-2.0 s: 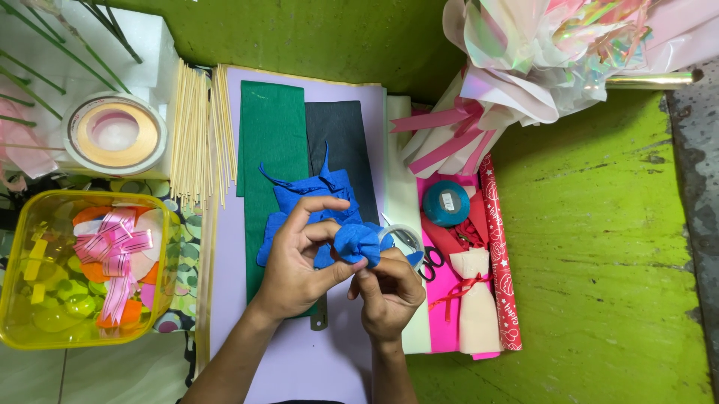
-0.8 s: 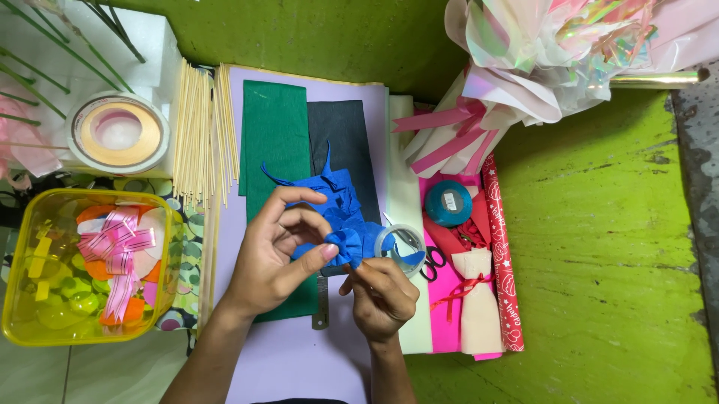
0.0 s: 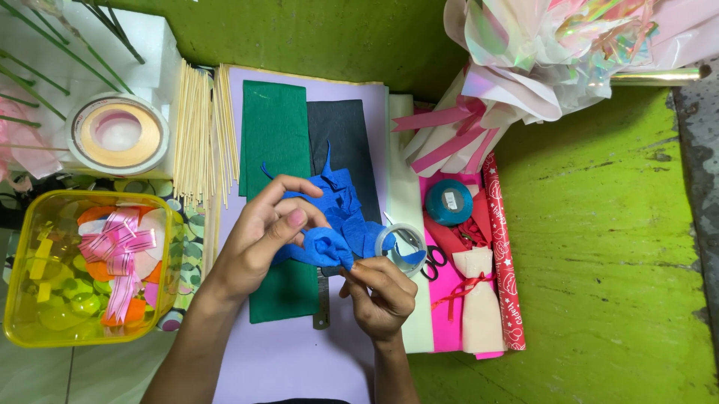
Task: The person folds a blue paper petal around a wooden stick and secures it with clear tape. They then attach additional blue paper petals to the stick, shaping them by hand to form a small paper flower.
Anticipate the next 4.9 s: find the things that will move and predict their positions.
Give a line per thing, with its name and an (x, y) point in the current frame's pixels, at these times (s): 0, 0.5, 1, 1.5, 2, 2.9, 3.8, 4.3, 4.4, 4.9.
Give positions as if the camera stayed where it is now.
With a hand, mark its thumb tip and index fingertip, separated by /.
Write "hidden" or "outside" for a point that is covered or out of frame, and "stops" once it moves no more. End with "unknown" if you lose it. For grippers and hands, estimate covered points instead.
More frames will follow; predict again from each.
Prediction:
blue paper flower on a wooden stick: (326, 247) (324, 254) (325, 246) (345, 233) (340, 233) (346, 228) (336, 253) (334, 261) (333, 262) (358, 258)
left hand: (303, 213)/(320, 198) (331, 235)/(327, 213) (335, 225)/(330, 206) (335, 241)/(321, 209) (326, 218)/(315, 204) (333, 234)/(320, 213) (349, 273)/(342, 215) (351, 277)/(339, 218) (353, 275)/(336, 223) (351, 263)/(337, 243)
right hand: (345, 271)/(349, 268) (339, 274)/(341, 273) (341, 269)/(344, 268) (350, 257)/(353, 253) (346, 263)/(348, 258) (355, 257)/(357, 254) (358, 274)/(351, 268) (358, 280)/(349, 268) (348, 280)/(349, 265) (359, 270)/(358, 272)

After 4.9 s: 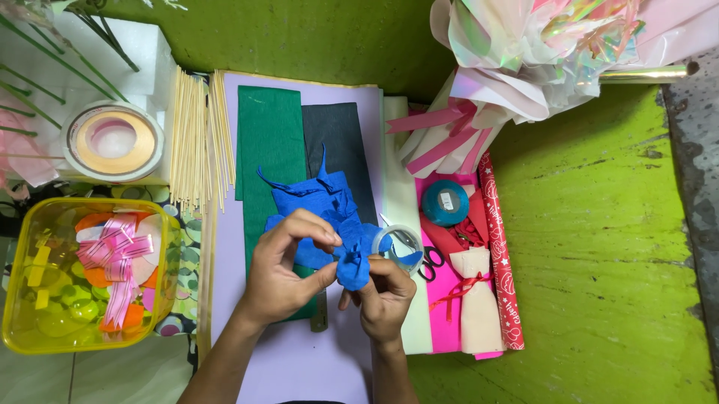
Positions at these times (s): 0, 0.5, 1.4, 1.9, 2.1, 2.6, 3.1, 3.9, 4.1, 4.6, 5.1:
blue paper flower on a wooden stick: (352, 258) (348, 249) (352, 248) (344, 254) (332, 249) (332, 245) (329, 242) (332, 248) (333, 246) stops
left hand: (345, 263)/(330, 244) (334, 269)/(329, 259) (336, 255)/(322, 240) (327, 247)/(309, 228) (339, 257)/(334, 248) (324, 242)/(324, 252) (316, 234)/(319, 239) (343, 264)/(343, 263) (344, 263)/(346, 266) (340, 258)/(351, 258) (338, 264)/(335, 268)
right hand: (354, 270)/(353, 273) (351, 273)/(348, 274) (355, 275)/(350, 276) (350, 277)/(348, 276) (349, 264)/(353, 255) (343, 264)/(350, 259) (342, 262)/(349, 259) (342, 266)/(348, 261) (341, 265)/(347, 262) (339, 266)/(345, 265) (336, 286)/(340, 273)

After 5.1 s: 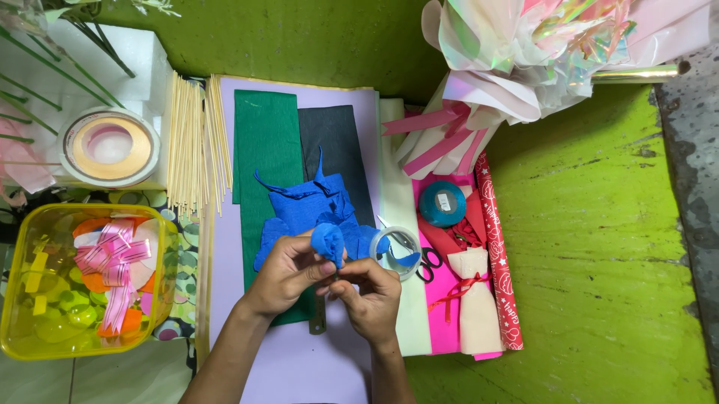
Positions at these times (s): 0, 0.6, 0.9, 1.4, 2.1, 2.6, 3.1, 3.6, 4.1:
blue paper flower on a wooden stick: (328, 244) (350, 261) (348, 257) (357, 277) (365, 299) (346, 272) (330, 235) (324, 236) (325, 243)
left hand: (335, 265)/(332, 270) (341, 274)/(340, 290) (339, 274)/(337, 290) (345, 289)/(346, 294) (353, 305)/(352, 304) (346, 281)/(348, 292) (330, 249)/(343, 249) (333, 250)/(347, 240) (330, 255)/(340, 249)
right hand: (333, 287)/(338, 274) (361, 243)/(352, 257) (358, 241)/(354, 260) (346, 285)/(340, 261) (341, 289)/(331, 262) (366, 226)/(357, 213) (355, 252)/(336, 256) (339, 262)/(346, 249) (333, 260)/(338, 257)

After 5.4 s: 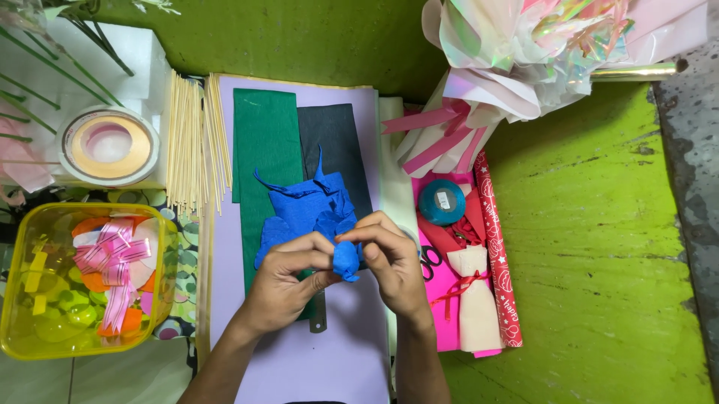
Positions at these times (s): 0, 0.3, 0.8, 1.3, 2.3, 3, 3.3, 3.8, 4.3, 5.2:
blue paper flower on a wooden stick: (346, 260) (352, 263) (348, 263) (341, 252) (324, 254) (306, 258) (284, 252) (297, 260) (332, 267) (366, 312)
small roll of clear tape: (389, 253) (389, 253) (389, 253) (389, 253) (389, 253) (389, 253) (394, 249) (395, 248) (405, 253) (364, 247)
left hand: (341, 274)/(349, 271) (342, 278)/(350, 274) (338, 278)/(346, 277) (336, 273)/(337, 268) (343, 287)/(325, 273) (326, 288)/(309, 272) (301, 282)/(280, 273) (311, 283)/(297, 277) (333, 287)/(324, 284) (352, 314)/(350, 305)
right hand: (368, 248)/(340, 240) (369, 241)/(369, 260) (349, 249)/(353, 247) (354, 258)/(362, 226) (379, 248)/(366, 220) (389, 253)/(389, 239) (411, 246)/(416, 236) (401, 284)/(403, 268) (403, 295)/(406, 278) (387, 249)/(373, 246)

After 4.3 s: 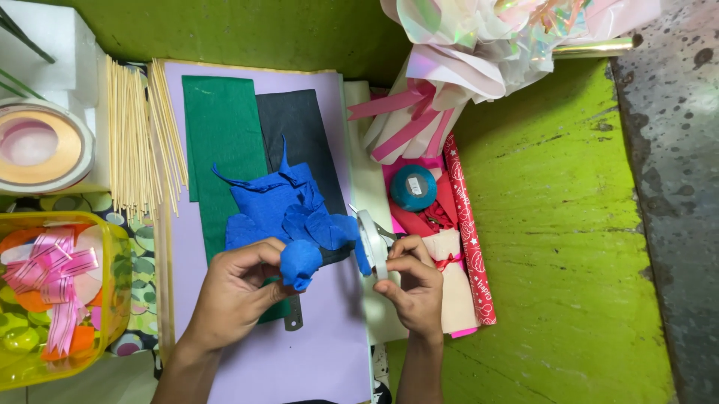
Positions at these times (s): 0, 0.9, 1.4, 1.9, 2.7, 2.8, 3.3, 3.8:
blue paper flower on a wooden stick: (300, 264) (339, 307) (347, 298) (357, 288) (273, 197) (272, 197) stops
small roll of clear tape: (372, 247) (332, 246) (335, 244) (332, 230) (315, 264) (320, 259) (327, 256) (324, 254)
left hand: (302, 285)/(293, 283) (325, 311)/(322, 302) (330, 296)/(328, 288) (336, 284)/(335, 276) (281, 223)/(269, 217) (279, 230)/(267, 222) (264, 212)/(259, 209) (271, 220)/(245, 201)
right hand: (378, 285)/(380, 268) (358, 240)/(344, 238) (363, 232)/(360, 247) (355, 251)/(342, 240) (337, 286)/(331, 282) (341, 282)/(336, 279) (347, 275)/(341, 273) (338, 272)/(335, 270)

